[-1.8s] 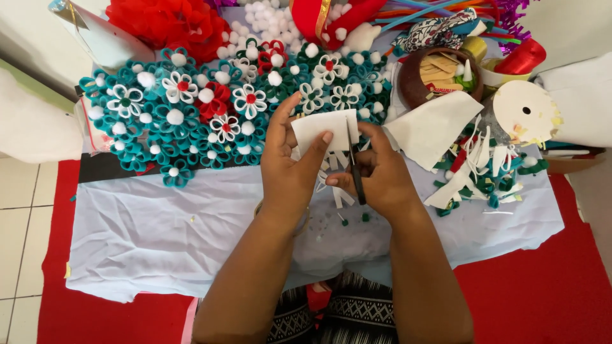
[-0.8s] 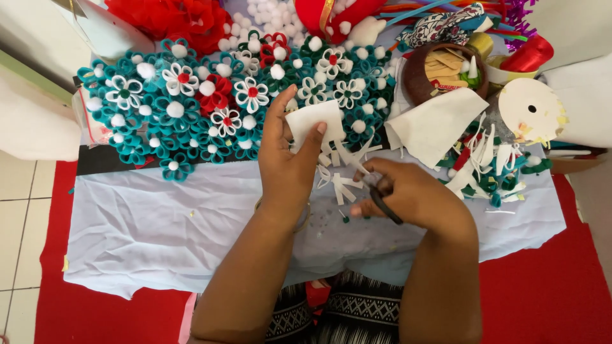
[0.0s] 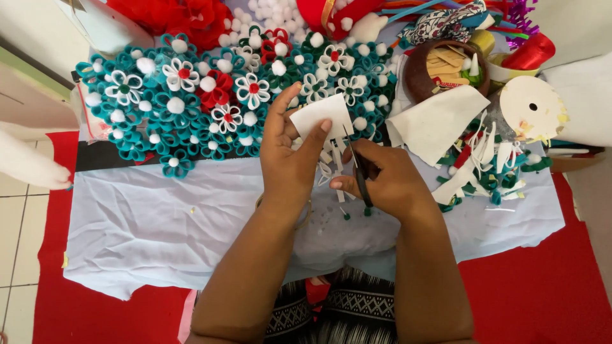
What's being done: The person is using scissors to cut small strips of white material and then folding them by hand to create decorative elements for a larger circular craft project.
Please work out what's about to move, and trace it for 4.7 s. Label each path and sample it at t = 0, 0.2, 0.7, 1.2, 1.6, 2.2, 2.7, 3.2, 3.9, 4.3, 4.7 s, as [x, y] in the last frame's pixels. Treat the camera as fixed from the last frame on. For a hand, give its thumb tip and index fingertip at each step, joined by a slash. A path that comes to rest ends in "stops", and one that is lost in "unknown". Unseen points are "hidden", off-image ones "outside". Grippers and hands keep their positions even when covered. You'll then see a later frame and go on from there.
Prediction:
black-handled scissors: [357, 169] [356, 166] [355, 163] [355, 158] [355, 155] [357, 151] [357, 155] [361, 155] [381, 163] [400, 159] [416, 139]
small white felt piece: [321, 118] [326, 120] [326, 120] [324, 115] [327, 114] [331, 118] [332, 124] [337, 127] [324, 111] [326, 112] [359, 135]
left hand: [326, 124]/[295, 86] [332, 126]/[302, 87] [332, 126]/[304, 88] [329, 120]/[300, 82] [332, 121]/[303, 82] [337, 123]/[311, 83] [340, 131]/[316, 88] [341, 132]/[324, 89] [316, 118]/[296, 85] [312, 122]/[294, 87] [349, 142]/[338, 98]
right hand: [334, 179]/[346, 165] [333, 179]/[345, 166] [331, 177]/[344, 166] [330, 169]/[344, 161] [331, 171]/[343, 143] [333, 163]/[345, 150] [332, 168]/[345, 130] [339, 159]/[347, 147] [357, 180]/[369, 169] [375, 171]/[379, 147] [376, 139]/[396, 131]

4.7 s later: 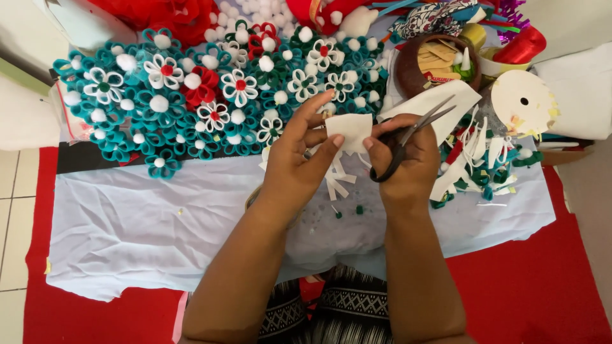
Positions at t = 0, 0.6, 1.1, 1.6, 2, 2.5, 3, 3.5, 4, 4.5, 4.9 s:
black-handled scissors: [406, 136] [348, 162] [352, 160] [352, 160] [352, 157] [356, 158] [356, 152] [361, 154] [360, 152] [383, 147] [409, 134]
small white felt piece: [349, 132] [321, 111] [325, 113] [325, 113] [324, 112] [333, 120] [330, 118] [338, 124] [336, 124] [330, 121] [353, 133]
left hand: [338, 140]/[326, 95] [309, 121]/[288, 84] [315, 123]/[295, 84] [316, 122]/[296, 84] [316, 124]/[296, 85] [323, 128]/[308, 86] [321, 127]/[307, 87] [329, 130]/[320, 88] [329, 131]/[320, 89] [322, 128]/[310, 88] [345, 139]/[338, 95]
right hand: [366, 136]/[386, 128] [324, 172]/[336, 160] [327, 170]/[337, 160] [327, 171]/[338, 159] [328, 169]/[341, 161] [326, 170]/[338, 142] [333, 163]/[346, 155] [327, 168]/[367, 96] [331, 159]/[346, 128] [355, 163]/[365, 142] [367, 139]/[390, 128]

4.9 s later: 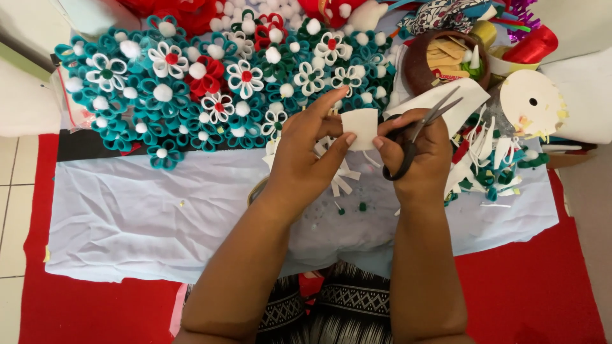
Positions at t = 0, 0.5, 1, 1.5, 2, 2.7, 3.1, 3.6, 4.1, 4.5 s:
black-handled scissors: [416, 130] [362, 157] [362, 155] [362, 152] [397, 127] [416, 121] [427, 116] [393, 115] [385, 122] [347, 153]
small white felt piece: [360, 128] [330, 102] [332, 104] [331, 101] [346, 123] [360, 131] [343, 117] [333, 108] [327, 99] [327, 100]
left hand: [350, 133]/[346, 87] [315, 112]/[298, 76] [320, 113]/[303, 77] [320, 113]/[303, 76] [333, 124]/[322, 81] [346, 134]/[343, 91] [330, 119]/[322, 77] [319, 113]/[310, 75] [315, 108]/[302, 73] [318, 110]/[296, 69]
right hand: [373, 134]/[396, 123] [338, 168]/[350, 158] [338, 165]/[351, 157] [339, 164]/[353, 157] [360, 139]/[371, 121] [374, 133]/[404, 109] [397, 115]/[418, 97] [363, 117]/[406, 73] [355, 126]/[394, 77] [317, 162]/[322, 141]

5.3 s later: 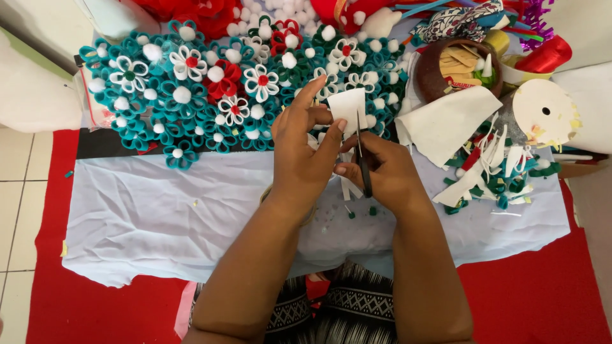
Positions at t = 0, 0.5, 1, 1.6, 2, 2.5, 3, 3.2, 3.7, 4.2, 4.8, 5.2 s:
small white felt piece: [347, 110] [346, 110] [345, 110] [351, 114] [352, 117] [342, 121] [347, 126] [354, 123] [348, 120] [341, 116] stops
left hand: [340, 123]/[321, 81] [338, 122]/[319, 80] [337, 121]/[319, 81] [344, 126]/[330, 83] [343, 127]/[332, 87] [330, 116]/[313, 79] [338, 119]/[321, 77] [340, 121]/[323, 79] [335, 121]/[320, 79] [327, 116]/[311, 80] [329, 118]/[315, 84] [330, 117]/[316, 84]
right hand: [337, 163]/[343, 153] [336, 163]/[346, 157] [338, 163]/[345, 158] [337, 162]/[345, 152] [336, 161]/[347, 153] [330, 163]/[341, 157] [336, 160]/[352, 161] [338, 155]/[352, 156] [344, 162]/[356, 156] [334, 179]/[342, 163] [335, 177]/[345, 166] [338, 179]/[350, 169]

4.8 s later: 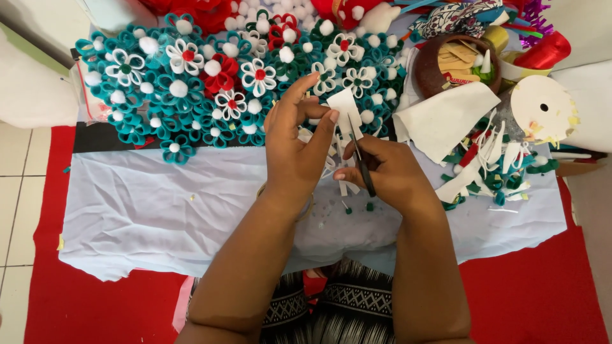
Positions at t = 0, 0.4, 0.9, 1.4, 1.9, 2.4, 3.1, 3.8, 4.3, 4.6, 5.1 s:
black-handled scissors: [358, 156] [358, 154] [365, 159] [364, 154] [365, 153] [405, 135] [407, 138] [405, 143] [452, 153] [397, 140] [343, 152]
small white felt piece: [344, 111] [344, 112] [356, 123] [354, 124] [356, 125] [364, 128] [364, 130] [376, 114] [409, 120] [360, 120] [329, 104]
left hand: [330, 113]/[316, 78] [331, 112]/[317, 78] [347, 123]/[331, 81] [345, 126]/[331, 82] [348, 127]/[335, 83] [355, 144]/[347, 83] [357, 134]/[343, 81] [350, 121]/[350, 90] [347, 122]/[340, 88] [355, 128]/[338, 85] [324, 107]/[298, 70]
right hand: [336, 172]/[345, 161] [338, 175]/[350, 164] [341, 167]/[352, 157] [337, 166]/[350, 160] [343, 163]/[353, 156] [363, 144]/[384, 118] [373, 139]/[388, 129] [374, 132]/[389, 130] [408, 135]/[434, 140] [360, 131]/[379, 129] [320, 162]/[334, 152]

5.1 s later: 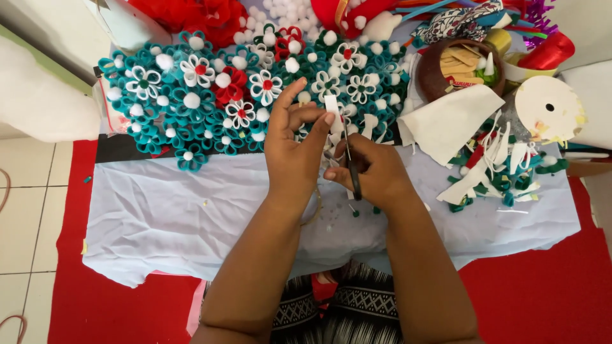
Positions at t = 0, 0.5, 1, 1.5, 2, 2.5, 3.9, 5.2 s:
black-handled scissors: [349, 159] [347, 160] [348, 161] [347, 158] [352, 158] [349, 156] [348, 157] [456, 151]
small white felt piece: [334, 113] [333, 113] [334, 114] [331, 112] [339, 117] [335, 119] [336, 126] [360, 133]
left hand: [329, 116]/[303, 82] [332, 117]/[310, 87] [331, 118]/[311, 86] [329, 117]/[309, 86] [337, 121]/[318, 87] [332, 117]/[310, 83] [334, 120]/[312, 84] [354, 131]/[338, 92]
right hand: [326, 168]/[340, 158] [324, 172]/[337, 164] [325, 168]/[337, 162] [324, 165]/[336, 161] [330, 162]/[341, 155] [327, 164]/[339, 160] [330, 160]/[335, 149] [365, 140]/[369, 128]

